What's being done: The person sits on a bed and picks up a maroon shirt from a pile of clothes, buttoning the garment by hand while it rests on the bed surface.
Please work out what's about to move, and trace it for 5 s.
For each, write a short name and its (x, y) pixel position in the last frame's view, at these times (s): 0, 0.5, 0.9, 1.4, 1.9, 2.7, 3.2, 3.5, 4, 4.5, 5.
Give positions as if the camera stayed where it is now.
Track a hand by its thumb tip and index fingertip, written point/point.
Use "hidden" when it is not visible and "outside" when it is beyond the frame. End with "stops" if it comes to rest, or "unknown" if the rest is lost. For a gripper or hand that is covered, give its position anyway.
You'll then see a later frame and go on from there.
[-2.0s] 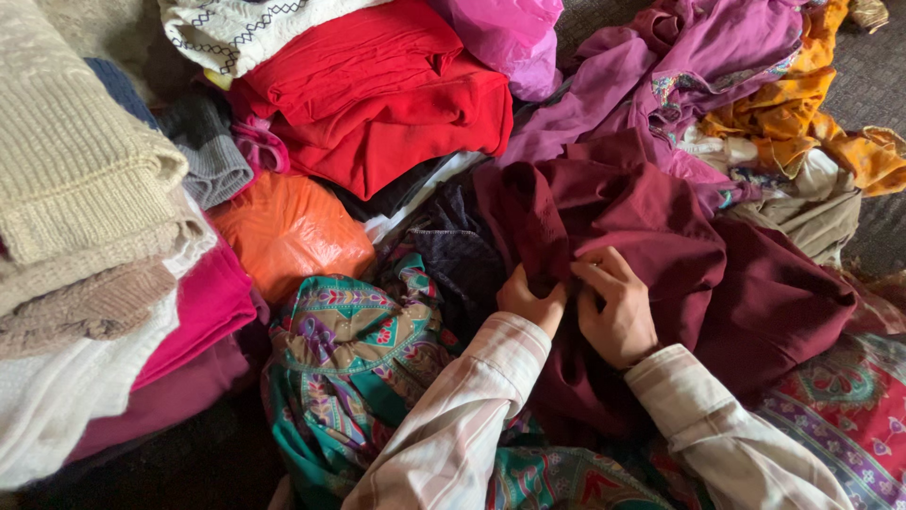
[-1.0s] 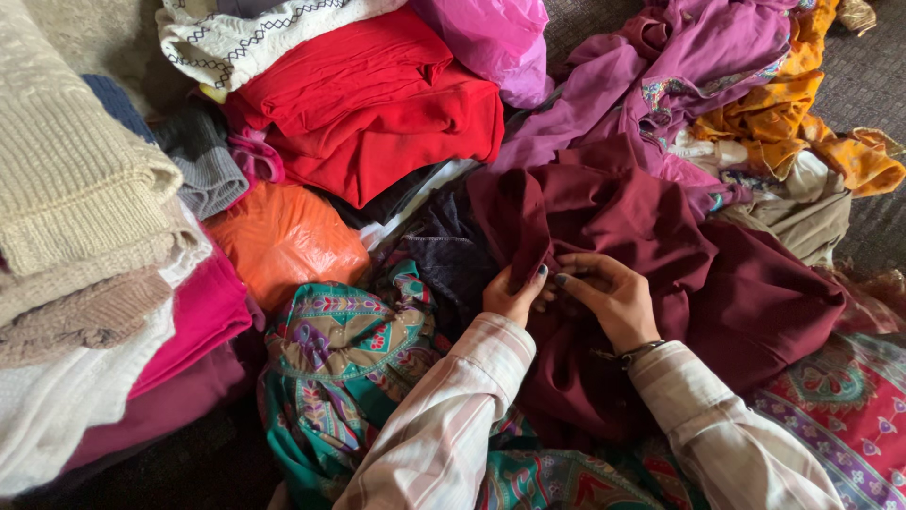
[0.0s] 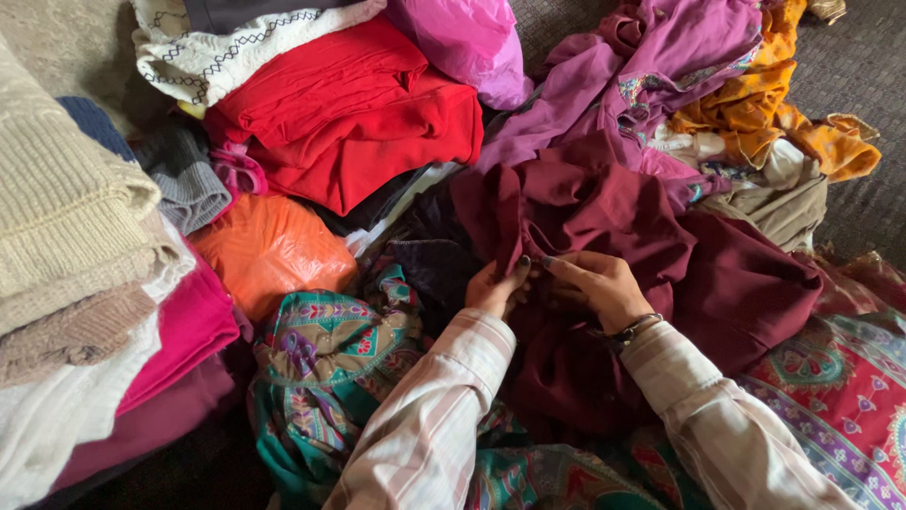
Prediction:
maroon button-up shirt: (620, 269) (615, 272) (621, 270) (620, 273) (626, 272) (616, 272) (618, 271) (615, 271) (618, 263) (623, 291) (624, 309)
left hand: (524, 266)/(527, 263) (523, 269)/(522, 259) (527, 267)/(532, 266) (528, 264)/(525, 259) (525, 260)/(528, 263) (524, 264)/(524, 263) (527, 263)/(523, 260) (537, 274)/(525, 261) (470, 243)/(497, 244) (496, 246)/(491, 241) (517, 245)/(511, 243)
right hand: (559, 265)/(549, 263) (558, 268)/(550, 264) (554, 271)/(549, 268) (547, 265)/(540, 270) (540, 267)/(550, 252) (553, 282)/(547, 269) (548, 275)/(546, 257) (545, 283)/(548, 270) (575, 248)/(569, 232) (553, 238)/(551, 203) (587, 256)/(566, 241)

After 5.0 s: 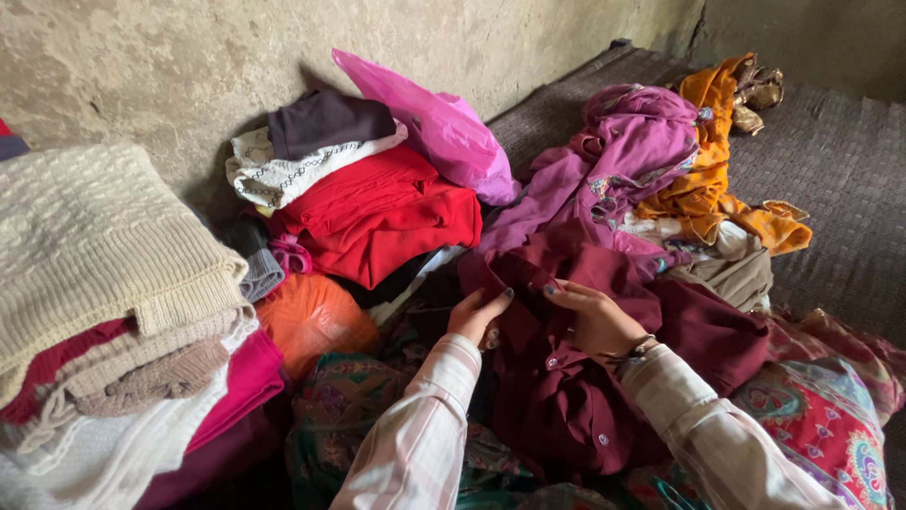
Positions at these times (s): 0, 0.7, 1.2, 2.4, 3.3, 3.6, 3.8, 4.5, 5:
maroon button-up shirt: (597, 340) (581, 323) (590, 304) (632, 177) (588, 281) (580, 280) (588, 278) (577, 282) (586, 284)
left hand: (507, 296)/(502, 296) (510, 151)/(487, 140) (423, 194)/(421, 188) (451, 173)/(483, 144) (581, 327)/(580, 283) (561, 376)/(555, 318) (584, 377)/(579, 315) (655, 407)/(641, 391) (644, 346)/(640, 350)
right hand: (562, 297)/(545, 288) (595, 209)/(590, 184) (675, 211)/(673, 186) (858, 175)/(843, 137) (753, 370)/(734, 358) (788, 354)/(763, 328) (810, 353)/(788, 323) (782, 302)/(762, 306) (797, 278)/(798, 268)

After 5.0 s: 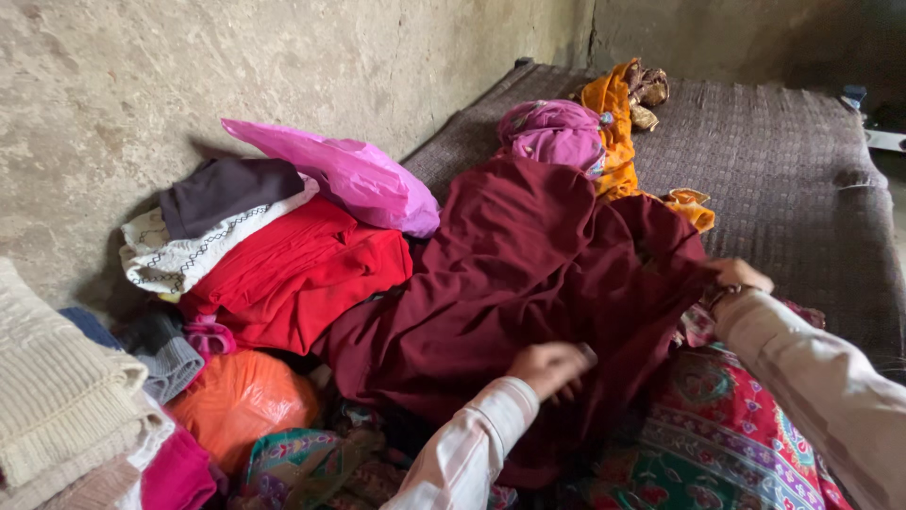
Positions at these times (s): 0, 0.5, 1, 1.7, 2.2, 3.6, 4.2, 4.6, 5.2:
maroon button-up shirt: (524, 305) (494, 298) (492, 297) (497, 283) (502, 293) (485, 319) (493, 314) stops
left hand: (586, 359)/(585, 363) (476, 316)/(484, 311) (506, 323)/(500, 333) (558, 271)/(550, 250) (521, 297)/(505, 287) (507, 344)/(494, 332) (495, 325)/(487, 319) (509, 289)/(508, 294) (488, 311)/(487, 312)
right hand: (713, 261)/(712, 252) (542, 250)/(506, 229) (580, 291)/(582, 258) (605, 261)/(612, 251) (619, 258)/(632, 239) (538, 323)/(534, 336) (606, 245)/(598, 234) (647, 135)/(644, 126) (550, 261)/(542, 248)

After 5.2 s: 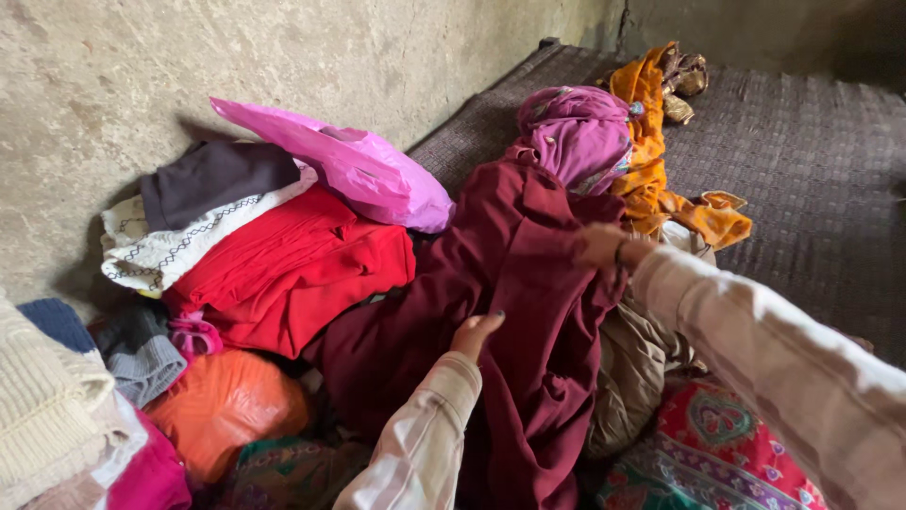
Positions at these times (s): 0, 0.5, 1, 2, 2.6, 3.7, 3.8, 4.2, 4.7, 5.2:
maroon button-up shirt: (503, 319) (507, 331) (516, 345) (541, 369) (557, 357) (546, 394) (547, 392) (547, 383) (546, 401) (555, 379)
left hand: (498, 316)/(496, 316) (494, 331)/(499, 318) (477, 335)/(496, 341) (336, 346)/(301, 355) (359, 363)/(397, 372) (231, 172)/(216, 114) (204, 172)/(184, 108) (270, 165)/(277, 154) (425, 291)/(326, 238) (400, 377)/(387, 357)
right hand: (568, 265)/(561, 250) (590, 352)/(574, 338) (675, 407)/(675, 384) (541, 329)/(522, 329) (449, 406)/(424, 398) (494, 332)/(471, 323) (493, 327)/(470, 318) (411, 313)/(413, 259) (365, 70)/(353, 42) (437, 139)/(433, 64)

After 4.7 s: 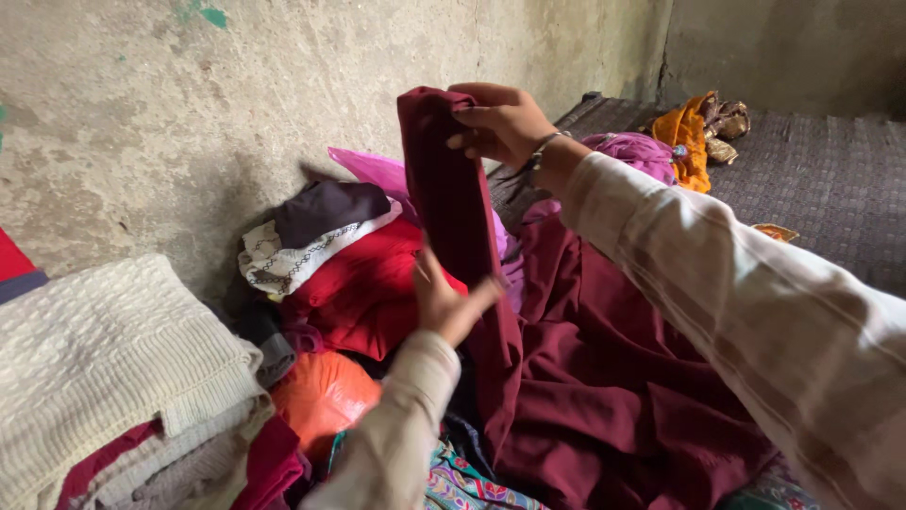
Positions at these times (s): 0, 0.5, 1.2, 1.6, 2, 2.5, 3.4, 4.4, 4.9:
maroon button-up shirt: (602, 368) (608, 359) (618, 336) (619, 339) (603, 347) (602, 343) (608, 340) (601, 367) (558, 254)
left hand: (497, 282)/(419, 239) (470, 361)/(460, 345) (480, 403)/(469, 400) (512, 394)/(481, 344) (482, 328)/(471, 337) (479, 348)/(468, 348) (500, 376)/(461, 344) (450, 385)/(435, 375) (398, 194)/(411, 194)
right hand: (462, 111)/(451, 93) (508, 162)/(504, 106) (581, 177)/(576, 170) (568, 167)/(566, 149) (569, 266)/(573, 269) (559, 264)/(567, 266) (542, 358)/(537, 318) (761, 436)/(733, 421) (774, 222)/(739, 227)

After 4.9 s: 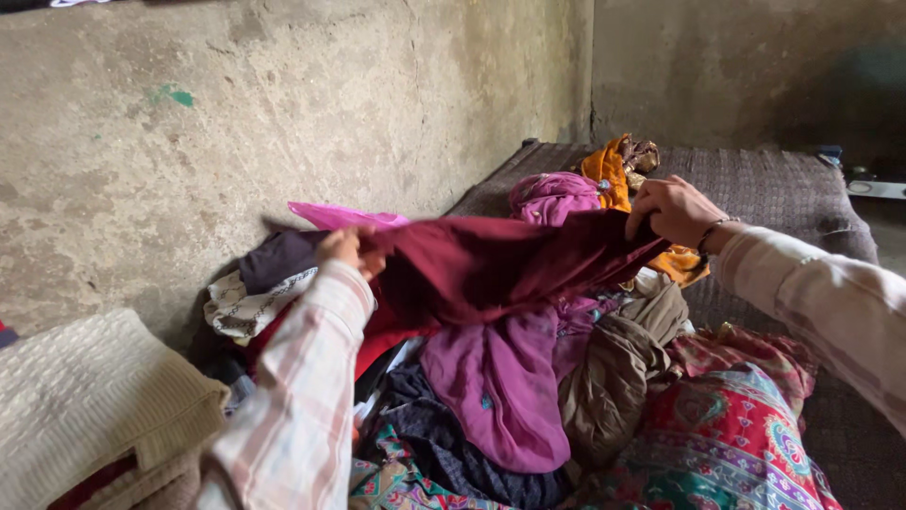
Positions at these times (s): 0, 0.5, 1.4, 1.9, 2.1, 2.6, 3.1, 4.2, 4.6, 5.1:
maroon button-up shirt: (495, 266) (512, 245) (554, 189) (563, 262) (561, 237) (583, 74) (573, 284) (550, 302) (562, 303) (561, 307)
left hand: (355, 228)/(366, 228) (387, 230)/(394, 188) (414, 101)/(408, 101) (448, 150)/(443, 158) (446, 128)/(436, 140) (461, 2)/(450, 25) (493, 344)/(477, 340) (648, 306)/(648, 301) (700, 337)/(695, 324) (704, 337)/(698, 311)
right hand: (659, 224)/(634, 230) (623, 231)/(622, 193) (673, 136)/(656, 86) (652, 120)/(653, 121) (654, 109)/(663, 100) outside (700, 353)/(692, 335) (687, 293)/(690, 290) (689, 316)/(688, 302) (754, 255)/(747, 261)

